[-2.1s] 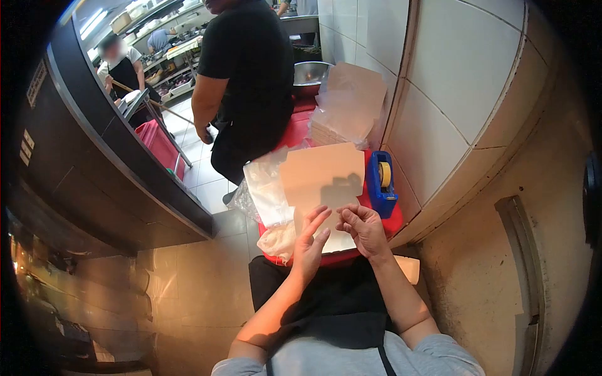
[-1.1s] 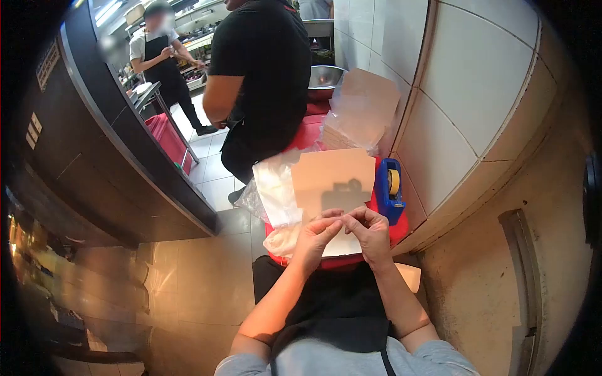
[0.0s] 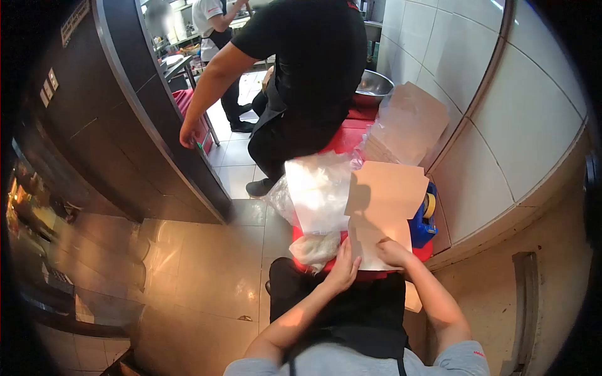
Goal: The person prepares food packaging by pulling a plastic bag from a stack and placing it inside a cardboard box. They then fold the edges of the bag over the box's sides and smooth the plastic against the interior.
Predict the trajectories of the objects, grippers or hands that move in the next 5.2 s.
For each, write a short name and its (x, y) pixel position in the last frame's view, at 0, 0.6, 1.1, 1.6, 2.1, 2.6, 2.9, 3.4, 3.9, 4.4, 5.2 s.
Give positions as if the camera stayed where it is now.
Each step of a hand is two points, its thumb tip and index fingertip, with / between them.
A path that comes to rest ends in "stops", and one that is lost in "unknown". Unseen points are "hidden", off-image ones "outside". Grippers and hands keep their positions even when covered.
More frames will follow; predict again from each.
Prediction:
clear plastic bag: (319, 193) (319, 193) (323, 191) (283, 177) (359, 205) (380, 222) (378, 231) (377, 230) (378, 235) (376, 234) (381, 245)
left hand: (356, 258)/(347, 238) (310, 247)/(306, 240) (298, 164)/(304, 169) (212, 192)/(223, 180) (271, 195)/(288, 195) (330, 212)/(332, 194) (364, 205)/(365, 191) (354, 185)/(343, 172) (348, 181)/(332, 167) (325, 219)/(327, 213) (336, 222)/(326, 214)
right hand: (380, 256)/(378, 253) (322, 258)/(320, 254) (336, 272)/(337, 268) (364, 181)/(364, 163) (409, 214)/(411, 204) (427, 237)/(431, 228) (423, 238)/(427, 230) (395, 266)/(404, 250) (387, 316)/(382, 303) (423, 240)/(418, 227) (429, 234)/(435, 210)

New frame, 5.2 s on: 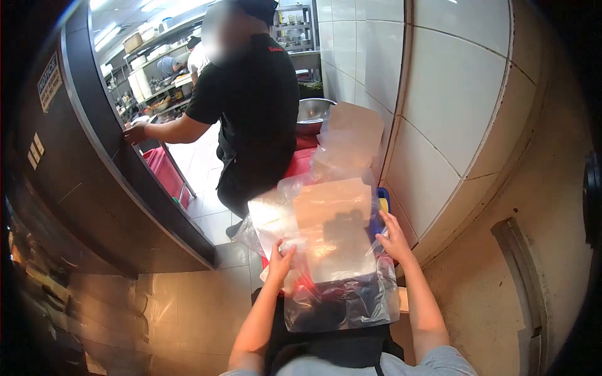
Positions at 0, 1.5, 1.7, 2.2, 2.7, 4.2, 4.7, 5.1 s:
flat brown cardboard box blank: (335, 227) (335, 227) (335, 227) (335, 227) (335, 227) (335, 227) (341, 218) (338, 214)
clear plastic bag: (337, 256) (341, 248) (340, 250) (339, 254) (335, 255) (337, 245) (339, 230) (328, 219)
left hand: (293, 244)/(285, 240) (346, 276)/(358, 260) (346, 274)/(352, 256) (335, 297)/(342, 279) (331, 250)/(335, 252) (332, 276)/(330, 276) (332, 262)/(336, 254) (330, 266)/(337, 260)
right hand: (382, 235)/(381, 211) (358, 272)/(348, 253) (341, 257)/(338, 242) (350, 288)/(355, 257) (342, 246)/(339, 242) (354, 275)/(355, 275) (345, 261)/(345, 258) (356, 226)/(356, 225)

